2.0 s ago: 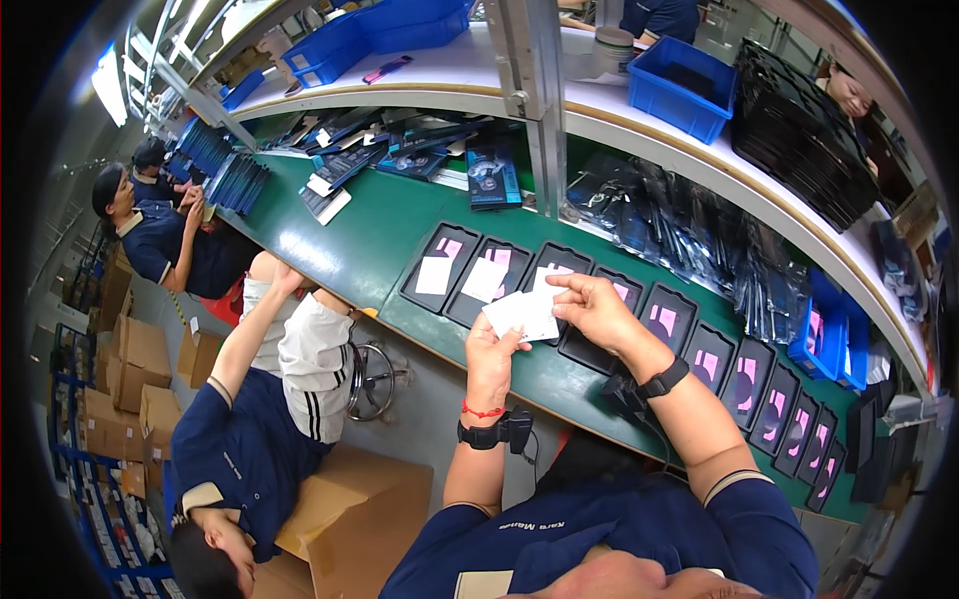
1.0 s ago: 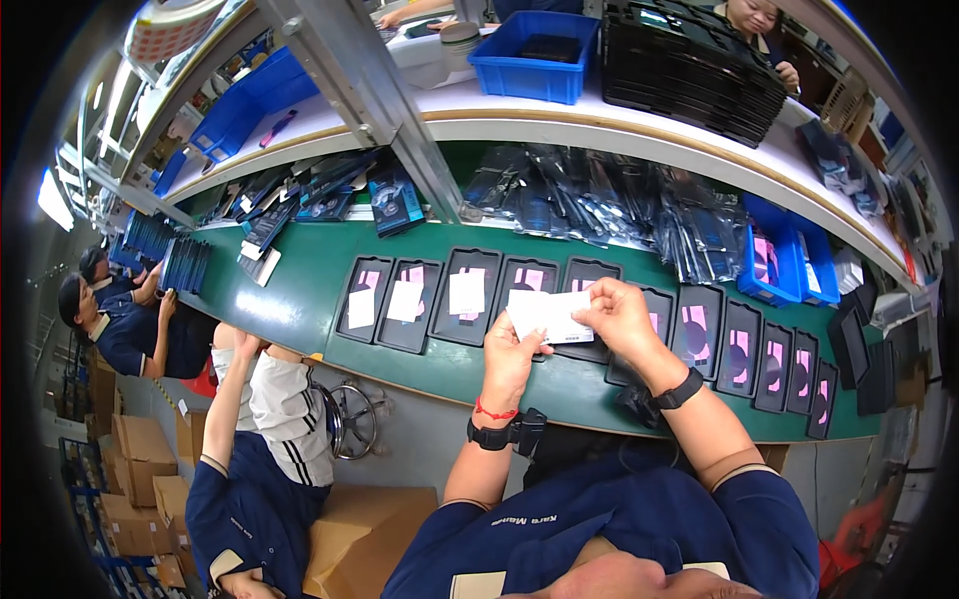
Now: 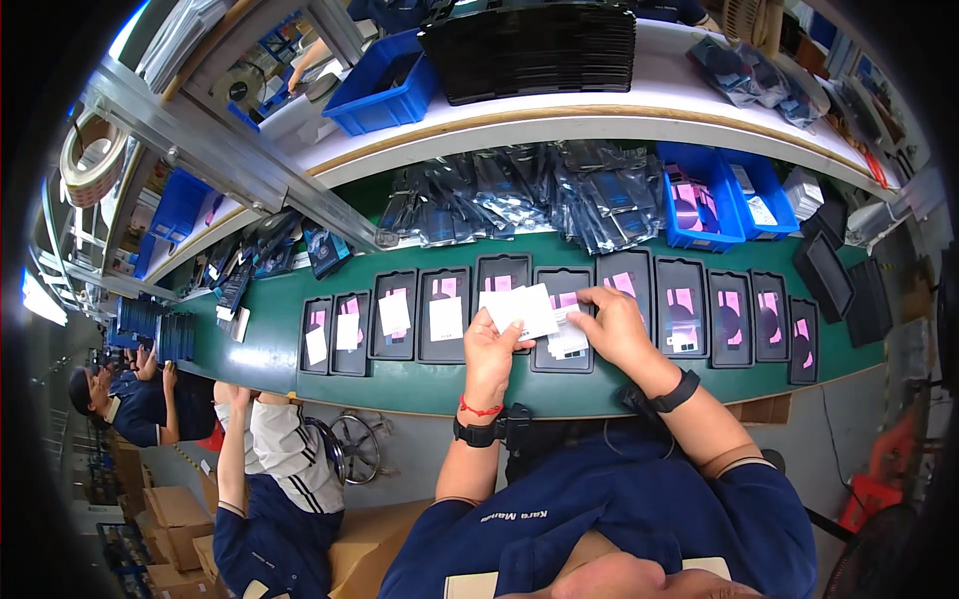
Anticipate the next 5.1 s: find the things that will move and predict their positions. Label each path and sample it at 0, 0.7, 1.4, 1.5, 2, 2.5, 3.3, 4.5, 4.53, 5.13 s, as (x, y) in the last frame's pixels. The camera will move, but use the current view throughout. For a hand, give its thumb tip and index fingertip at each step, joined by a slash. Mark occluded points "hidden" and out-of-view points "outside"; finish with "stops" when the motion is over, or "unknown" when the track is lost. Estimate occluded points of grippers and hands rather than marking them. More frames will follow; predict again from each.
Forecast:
white card: (566, 335) (554, 333) (541, 331) stops
white card: (530, 310) (624, 296) stops
white card: (506, 310) (565, 307) (667, 325) (666, 327) (659, 323) hidden hidden hidden hidden hidden
white card: hidden hidden hidden hidden hidden (708, 319) (700, 338) stops
white card: hidden hidden hidden hidden hidden (684, 307) (669, 323) (714, 325) stops
white card: hidden hidden hidden hidden hidden (726, 303) (719, 317) (823, 327) (841, 326) (848, 334)
small bunch of white cards: hidden hidden hidden hidden (742, 207) (709, 303) (703, 317) (727, 310) (725, 303) (733, 258)
left hand: (522, 321)/(517, 303) (575, 317)/(571, 298) (670, 387)/(684, 355) (669, 387)/(685, 355) (669, 375)/(680, 346) (715, 319)/(711, 297) (705, 323)/(705, 309) (731, 319)/(733, 308) (729, 312)/(732, 300) (735, 265)/(729, 245)
right hand: (580, 315)/(580, 298) (634, 295)/(642, 283) (743, 243)/(750, 239) (758, 211)/(763, 210) (747, 217)/(751, 203) (728, 314)/(735, 309) (727, 326)/(728, 305) (785, 336)/(789, 334) (796, 338)/(799, 336) (803, 344)/(804, 340)

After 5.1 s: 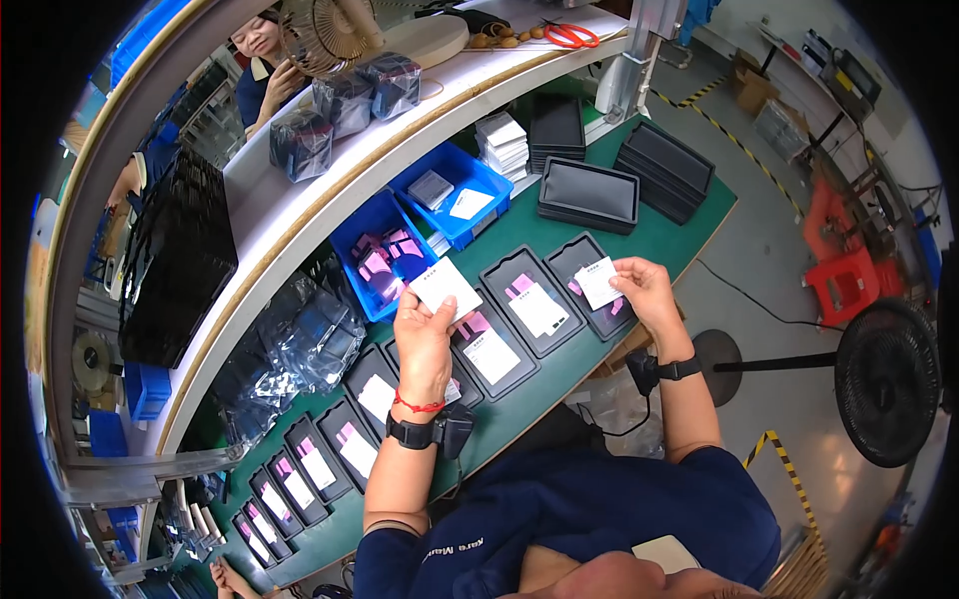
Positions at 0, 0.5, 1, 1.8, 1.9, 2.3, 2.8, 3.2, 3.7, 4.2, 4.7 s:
black tray with parts: (253, 541) (253, 541) (253, 541) (253, 541) (253, 541) (253, 541) (253, 541) (250, 544) (231, 551) (232, 590) hidden
black tray with parts: (590, 285) (578, 288) (538, 307) (545, 305) stops
white card: (599, 283) (557, 323) stops
silver anti-static bag: hidden hidden hidden hidden hidden hidden (237, 551) (240, 546) (226, 548) (230, 588) hidden
silver anti-static bag: hidden hidden hidden hidden hidden hidden (249, 514) (258, 523) (249, 537) stops
silver anti-static bag: hidden hidden hidden hidden hidden hidden hidden hidden hidden (371, 407) (438, 358)
left hand: (449, 296)/(435, 280) (439, 208)/(434, 197) (393, 324)/(357, 293) (329, 293)/(325, 281) (330, 294)/(329, 278) (306, 308)/(305, 305) (257, 554)/(244, 540) (272, 544)/(257, 536) (259, 553)/(242, 550) (364, 459)/(355, 445) (445, 425)/(383, 384)
right hand: (611, 276)/(609, 271) (600, 290)/(607, 260) (536, 289)/(532, 259) (359, 302)/(326, 292) (357, 297)/(328, 289) (346, 300)/(317, 299) (272, 516)/(254, 513) (294, 554)/(287, 535) (369, 469)/(336, 471) (423, 415)/(387, 420) (488, 381)/(461, 365)

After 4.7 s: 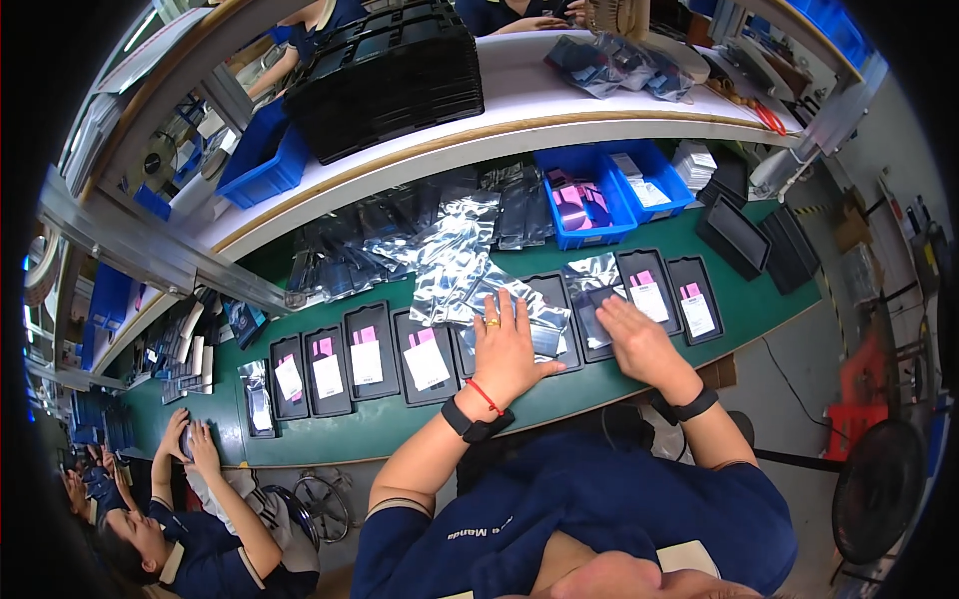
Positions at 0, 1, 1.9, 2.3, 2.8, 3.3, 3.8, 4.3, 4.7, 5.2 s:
silver anti-static bag: hidden (471, 304) (282, 364) (276, 377) stops
silver anti-static bag: hidden (535, 262) (327, 349) (312, 368) stops
silver anti-static bag: hidden hidden hidden hidden hidden (458, 283) (404, 292) (365, 346) stops
silver anti-static bag: hidden hidden hidden hidden (459, 282) (520, 280) (472, 288) (421, 344) stops
silver anti-static bag: hidden hidden hidden hidden hidden hidden hidden (473, 295) (455, 273) (478, 327)
left hand: (556, 365)/(519, 301) (527, 328)/(490, 284) (310, 402)/(298, 377) (307, 393)/(286, 375) (430, 332)/(431, 312) (467, 317)/(443, 275) (405, 320)/(403, 295) (390, 400)/(373, 359) (384, 376)/(366, 353) (510, 387)/(490, 346)
right hand: (620, 340)/(606, 315) (594, 282)/(573, 265) (345, 398)/(342, 385) (428, 365)/(396, 353) (482, 332)/(448, 329) (548, 283)/(524, 276) (503, 316)/(481, 298) (444, 375)/(425, 363) (466, 313)/(445, 298) (462, 298)/(454, 255)

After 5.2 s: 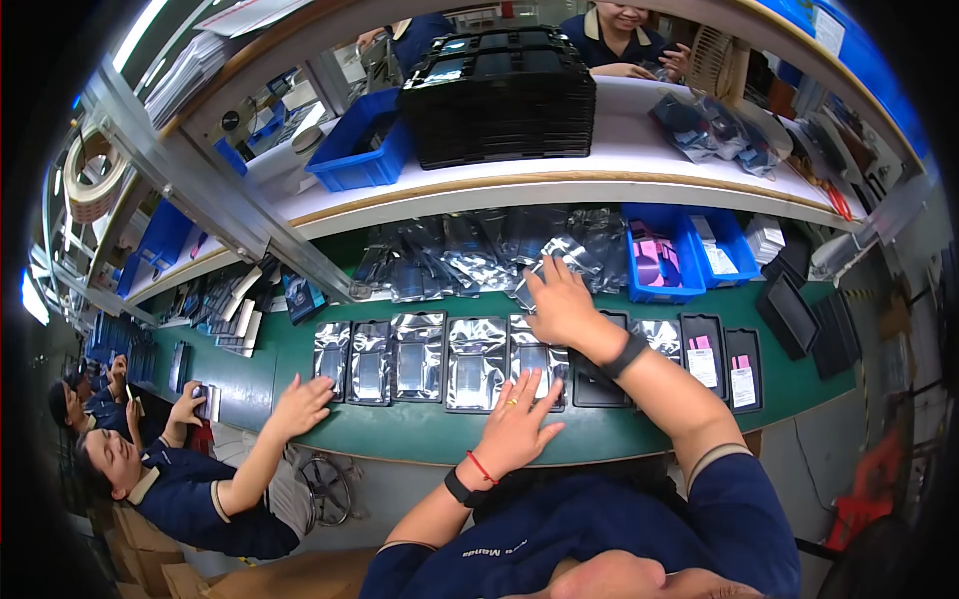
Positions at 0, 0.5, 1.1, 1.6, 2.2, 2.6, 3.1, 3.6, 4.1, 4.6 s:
black tray with parts: (370, 362) (363, 361) (363, 364) (362, 352) (386, 384) (386, 384) (386, 384) hidden hidden hidden
black tray with parts: (420, 356) (406, 356) (406, 359) (383, 355) (377, 358) (377, 358) (377, 358) (352, 369) (265, 368) hidden
black tray with parts: (477, 364) (462, 363) (459, 368) (430, 371) (423, 368) (423, 368) (423, 368) (401, 380) (293, 382) hidden
black tray with parts: (538, 361) (520, 359) (518, 365) (486, 366) (485, 370) (485, 370) (485, 370) (453, 368) (327, 378) (296, 384)
black tray with parts: (599, 362) (599, 362) (583, 365) (555, 352) (552, 360) (552, 360) (552, 360) (516, 367) (367, 370) (330, 377)
black tray with parts: (656, 356) (656, 356) (656, 356) (656, 356) (600, 366) (583, 364) (580, 355) (580, 362) (414, 370) (375, 373)
black tray with parts: (703, 355) (703, 355) (703, 355) (703, 355) (652, 359) (633, 358) (633, 358) (633, 358) (466, 365) (428, 367)
black tray with parts: (743, 370) (743, 370) (743, 370) (743, 370) (743, 370) (743, 370) (743, 366) (702, 364) (523, 364) (407, 367)
silver anti-static bag: (656, 347) (656, 347) (656, 347) (656, 347) (601, 363) (583, 361) (582, 351) (579, 361) (414, 368) (375, 372)
silver anti-static bag: (370, 361) (363, 359) (363, 362) (362, 351) (385, 382) (385, 382) (385, 382) hidden hidden hidden
silver anti-static bag: (420, 355) (406, 354) (406, 357) (384, 354) (377, 357) (377, 357) (377, 357) (352, 368) (265, 368) hidden
silver anti-static bag: (477, 362) (460, 362) (459, 366) (431, 370) (424, 365) (424, 365) (424, 365) (400, 379) (293, 382) hidden
silver anti-static bag: (538, 356) (520, 355) (518, 363) (487, 364) (486, 367) (486, 367) (486, 367) (450, 365) (327, 376) (296, 383)
silver anti-static bag: (551, 270) (590, 308) (584, 360) (557, 347) (552, 359) (552, 359) (552, 359) (515, 366) (367, 370) (330, 377)
silver anti-static bag: hidden hidden (542, 244) (663, 303) (651, 353) (633, 355) (633, 355) (633, 355) (467, 363) (429, 366)
silver anti-static bag: hidden hidden hidden hidden (521, 249) (546, 263) (745, 361) (702, 361) (523, 363) (407, 367)
left hand: (555, 421)/(546, 378) (547, 427)/(540, 381) (602, 423)/(608, 386) (587, 430)/(587, 381) (526, 287)/(541, 250) (547, 291)/(562, 269) (602, 395)/(602, 367) (519, 373)/(477, 337) (354, 396)/(329, 372) (276, 378)/(255, 363)
right hand: (527, 326)/(528, 282) (576, 342)/(573, 311) (530, 259)/(523, 218) (675, 345)/(670, 317) (619, 421)/(642, 366) (632, 373)/(634, 347) (748, 375)/(756, 374) (708, 371)/(731, 357) (537, 370)/(553, 351) (669, 295)/(672, 289)

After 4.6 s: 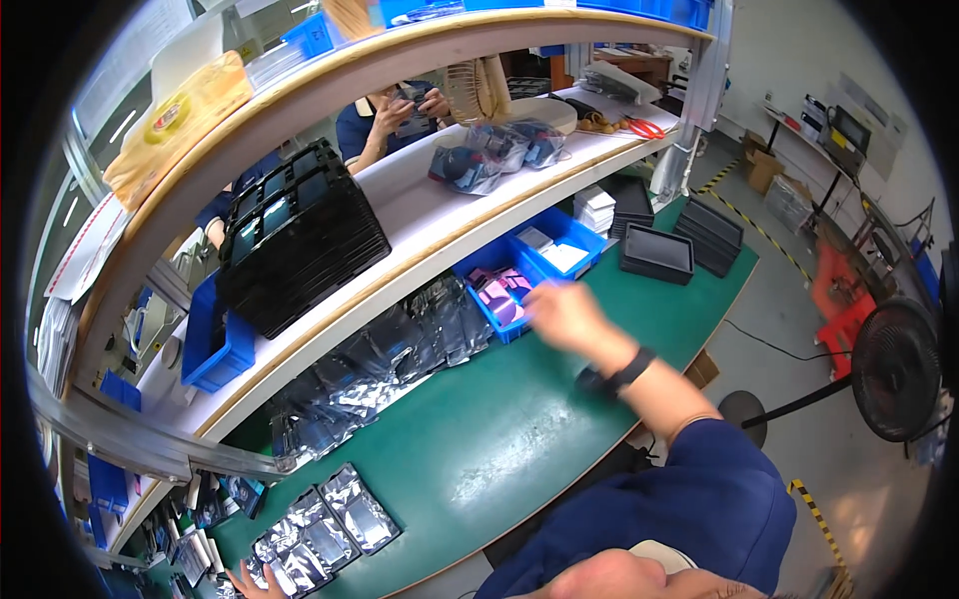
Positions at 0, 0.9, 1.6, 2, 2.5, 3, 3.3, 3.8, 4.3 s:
black tray with parts: (284, 566) (249, 596) (249, 596) (249, 596) (249, 596) (249, 596) (249, 596) (249, 596) hidden
black tray with parts: (310, 545) (267, 582) stops
black tray with parts: (353, 519) (318, 555) stops
black tray with parts: (379, 496) (326, 530) stops
silver anti-static bag: (341, 523) (294, 557) stops
silver anti-static bag: (283, 566) (249, 596) (249, 596) (249, 596) (249, 596) (249, 596) (249, 596) (249, 596) hidden
silver anti-static bag: (310, 545) (267, 582) stops
silver anti-static bag: (379, 494) (326, 530) stops
empty black tray: hidden (559, 366) (597, 341) (623, 314) stops
empty black tray: hidden hidden (556, 386) (561, 384) (519, 413) (509, 424) (478, 449) (406, 474) (376, 489)
empty black tray: hidden hidden hidden hidden (522, 413) (516, 420) (496, 437) (477, 462) (422, 476)
empty black tray: hidden hidden (543, 390) (555, 386) (536, 401) (562, 372) (562, 372) (558, 374) (544, 387)
left hand: (267, 568)/(242, 564) (586, 383)/(548, 364) (560, 404)/(557, 404) (561, 407)/(541, 408) (501, 417)/(511, 436) (515, 432)/(510, 441) (474, 450)/(477, 459) (497, 455)/(450, 438) (418, 477)/(385, 468)
right hand: (537, 316)/(537, 308) (604, 358)/(603, 347) (615, 336)/(626, 340) (552, 389)/(569, 379) (532, 393)/(555, 394) (523, 415)/(526, 411) (492, 423)/(499, 428) (554, 370)/(563, 348) (554, 376)/(551, 358)

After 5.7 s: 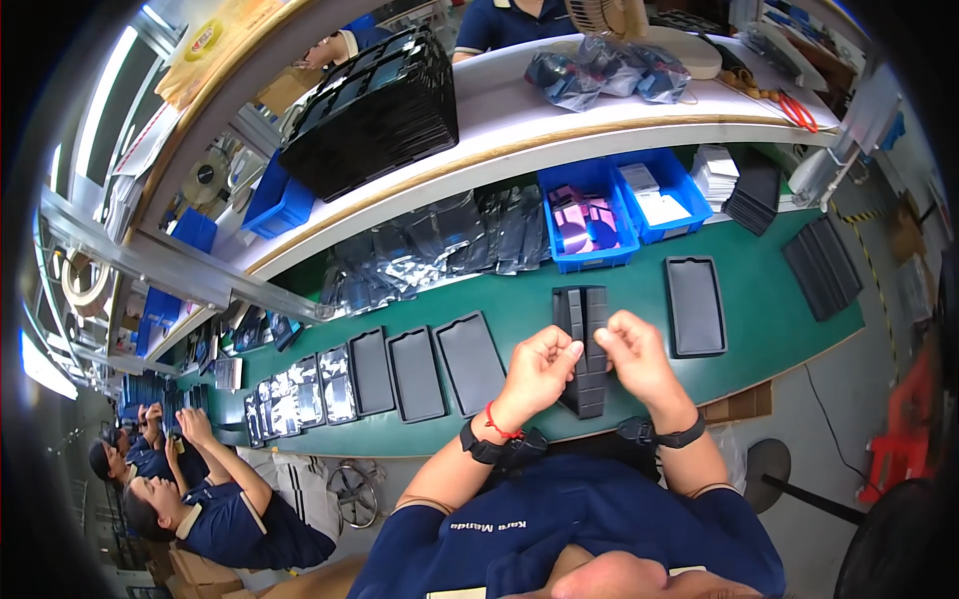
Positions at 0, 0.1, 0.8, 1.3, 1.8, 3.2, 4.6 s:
empty black tray: (695, 305) (695, 305) (695, 305) (695, 305) (695, 305) (695, 305) (743, 298)
empty black tray: (566, 350) (548, 343) (549, 355) stops
empty black tray: hidden hidden (614, 333) (585, 342) stops
empty black tray: hidden hidden hidden (659, 318) (630, 342) (621, 332) (621, 332)
empty black tray: hidden hidden hidden hidden (683, 332) (634, 331) (615, 331)
empty black tray: (590, 350) (624, 338) (646, 328) (634, 334) (691, 331) (679, 313) (667, 308)
left hand: (578, 346)/(571, 356) (568, 335)/(561, 347) (614, 335)/(607, 351) (600, 340)/(586, 348) (633, 327)/(615, 346) (640, 395)/(658, 361) (714, 310)/(709, 307)
right hand: (600, 331)/(610, 343) (637, 318)/(645, 331) (671, 309)/(671, 322) (651, 317)/(654, 331) (709, 308)/(705, 318) (688, 324)/(704, 306) (765, 309)/(760, 314)

